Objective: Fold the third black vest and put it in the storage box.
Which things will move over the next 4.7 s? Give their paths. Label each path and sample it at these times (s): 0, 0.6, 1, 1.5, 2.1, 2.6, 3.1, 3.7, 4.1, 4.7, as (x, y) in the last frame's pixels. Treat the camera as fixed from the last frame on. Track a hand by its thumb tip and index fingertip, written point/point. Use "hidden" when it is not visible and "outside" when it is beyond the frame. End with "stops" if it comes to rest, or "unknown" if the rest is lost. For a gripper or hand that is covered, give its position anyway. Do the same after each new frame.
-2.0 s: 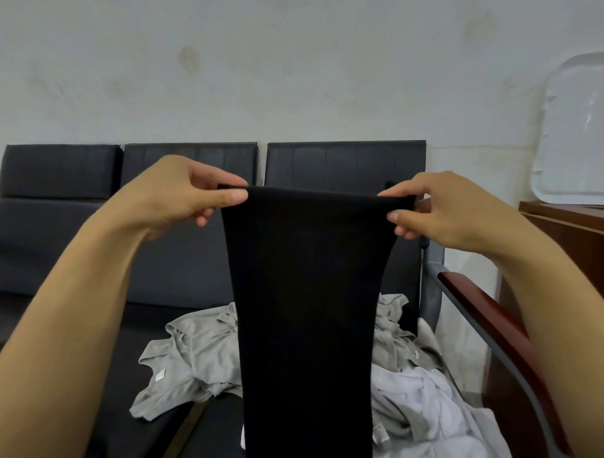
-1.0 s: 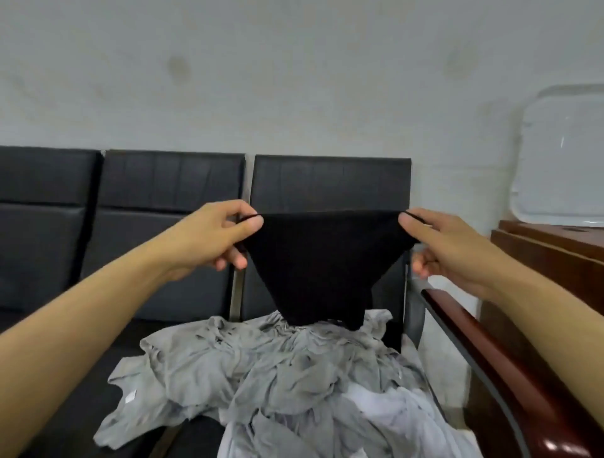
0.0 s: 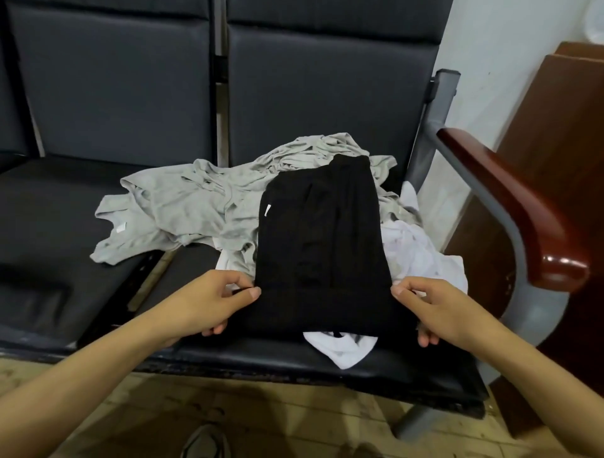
black vest: (323, 250) (323, 250) (321, 244) (321, 223) (320, 251) (320, 280) (317, 281) (317, 275) (314, 265) (317, 247)
left hand: (261, 289)/(252, 301) (265, 340)/(276, 306) (262, 308)/(274, 292) (249, 247)/(259, 247) (255, 287)/(265, 277) (258, 310)/(259, 305) (263, 358)/(270, 310) (264, 333)/(271, 305) (267, 328)/(274, 297) (252, 240)/(238, 223)
right hand: (392, 284)/(388, 300) (385, 344)/(375, 304) (392, 304)/(377, 292) (399, 230)/(385, 231) (391, 257)/(388, 261) (393, 300)/(394, 300) (387, 353)/(377, 312) (395, 343)/(368, 310) (394, 296)/(377, 280) (387, 223)/(385, 219)

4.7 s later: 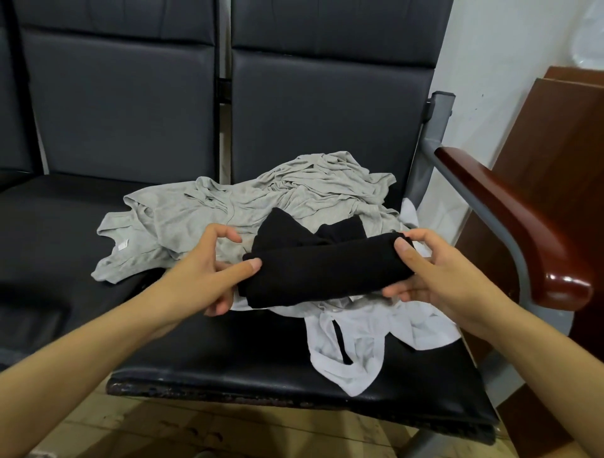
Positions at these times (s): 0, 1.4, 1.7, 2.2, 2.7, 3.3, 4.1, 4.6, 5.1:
black vest: (323, 266) (333, 175) (332, 162) (329, 195) (347, 91) (342, 248) (337, 230) (265, 150) (128, 148)
left hand: (258, 259)/(244, 242) (266, 110)/(271, 105) (270, 68)/(272, 79) (296, 184)/(283, 125) (274, 71)/(281, 34) (292, 236)/(294, 246) (284, 221)/(284, 241) (234, 204)/(229, 220) (48, 200)/(103, 226)
right hand: (392, 242)/(389, 238) (405, 123)/(404, 125) (418, 85)/(407, 105) (400, 133)/(396, 131) (411, 70)/(409, 60) (395, 242)/(388, 242) (385, 211)/(379, 210) (287, 66)/(294, 62) (168, 42)/(163, 40)

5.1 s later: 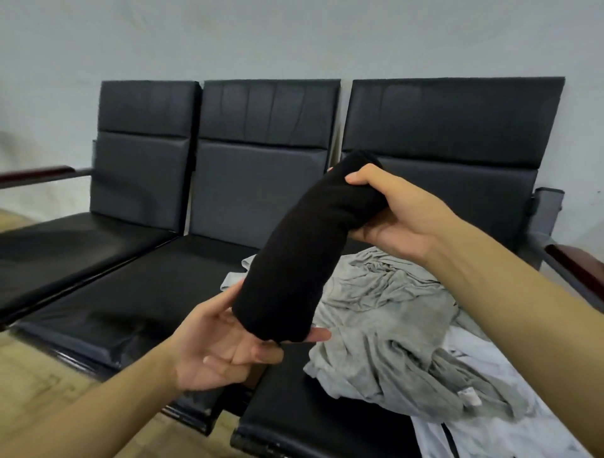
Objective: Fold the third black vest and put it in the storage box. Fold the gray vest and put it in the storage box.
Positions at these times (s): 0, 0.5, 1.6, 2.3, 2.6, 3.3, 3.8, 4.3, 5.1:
black vest: (302, 250) (317, 262) (4, 388) outside outside outside outside outside hidden
left hand: (255, 285)/(271, 303) (254, 277)/(243, 296) outside outside outside outside outside outside (416, 238)/(416, 231)
right hand: (342, 184)/(332, 179) (358, 213)/(355, 210) (170, 326)/(168, 321) outside outside outside outside outside (463, 246)/(453, 239)

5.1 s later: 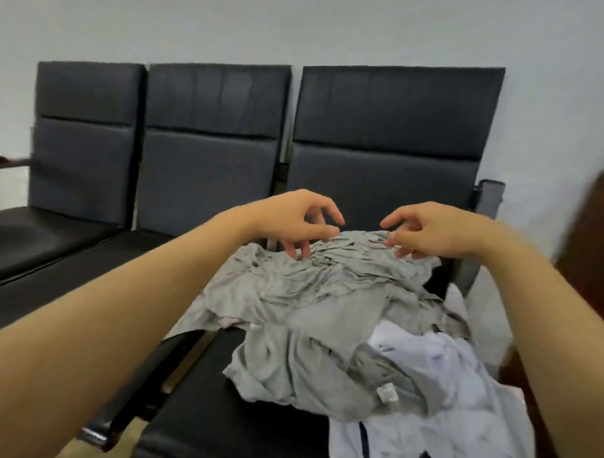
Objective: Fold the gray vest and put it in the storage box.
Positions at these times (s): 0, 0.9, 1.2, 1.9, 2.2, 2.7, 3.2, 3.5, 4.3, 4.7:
gray vest: (335, 283) (355, 272) (353, 253) (355, 250) (372, 258) (343, 262) (351, 296) (363, 298) (349, 285) (352, 289)
left hand: (337, 229)/(342, 223) (346, 205)/(344, 211) (314, 166)/(313, 172) (337, 197)/(340, 177) (310, 291)/(318, 268) (319, 155)/(328, 154) (365, 197)/(369, 173) (347, 227)/(348, 234) (336, 174)/(339, 181) (360, 168)/(361, 157)
right hand: (386, 237)/(379, 230) (398, 224)/(405, 232) (420, 211)/(436, 235) (419, 144)/(411, 163) (435, 138)/(430, 157) (436, 159)/(412, 181) (379, 195)/(373, 204) (413, 192)/(405, 207) (433, 194)/(417, 186) (360, 189)/(365, 191)

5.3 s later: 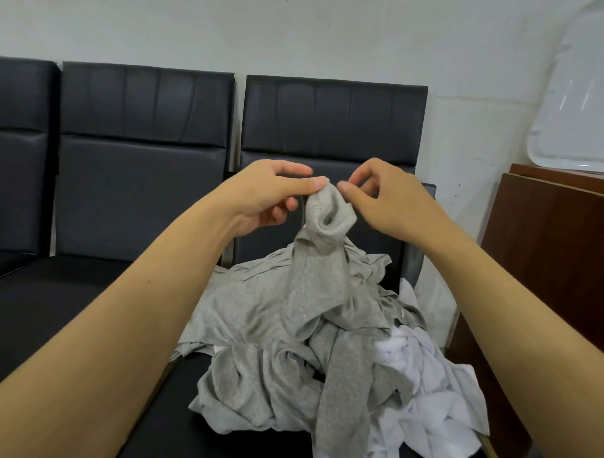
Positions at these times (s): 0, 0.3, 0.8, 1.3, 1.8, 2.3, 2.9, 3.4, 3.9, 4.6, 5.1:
gray vest: (316, 297) (320, 297) (322, 304) (325, 303) (338, 302) (350, 304) (367, 314) (374, 236) (344, 214) outside (388, 201)
left hand: (323, 184)/(315, 175) (314, 177)/(314, 160) (329, 196)/(336, 170) (323, 178)/(333, 155) (322, 281)/(334, 246) (368, 276)/(372, 270) (405, 292)/(374, 318) (298, 125)/(287, 118) outside unknown
right hand: (337, 183)/(349, 189) (314, 218)/(340, 216) (341, 184)/(341, 212) (337, 201)/(341, 217) (399, 143)/(394, 138) (418, 135)/(408, 122) (430, 136)/(426, 129) (502, 65)/(513, 67) outside unknown

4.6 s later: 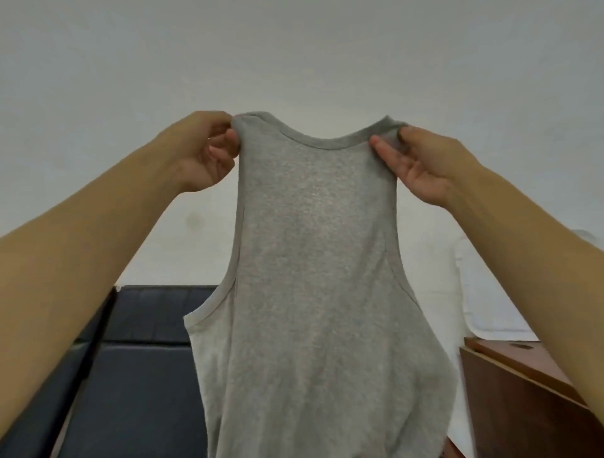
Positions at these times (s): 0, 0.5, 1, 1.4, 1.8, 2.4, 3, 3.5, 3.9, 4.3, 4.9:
gray vest: (321, 326) (341, 429) outside outside outside outside outside outside outside outside outside
left hand: (236, 132)/(236, 126) (281, 291)/(283, 294) (299, 379)/(302, 383) (318, 377)/(321, 385) (314, 360)/(327, 385) (323, 370)/(327, 378) (324, 409)/(327, 422) (331, 434)/(341, 445) (338, 453)/(352, 445) (328, 419)/(336, 428) (298, 366)/(299, 384)
right hand: (393, 135)/(387, 130) (372, 281)/(369, 278) (342, 375)/(346, 382) (327, 373)/(327, 378) (325, 375)/(323, 389) (336, 377)/(331, 380) (348, 366)/(338, 364) (360, 360)/(351, 359) (368, 357)/(359, 356) (366, 359)/(359, 357) (336, 387)/(325, 410)

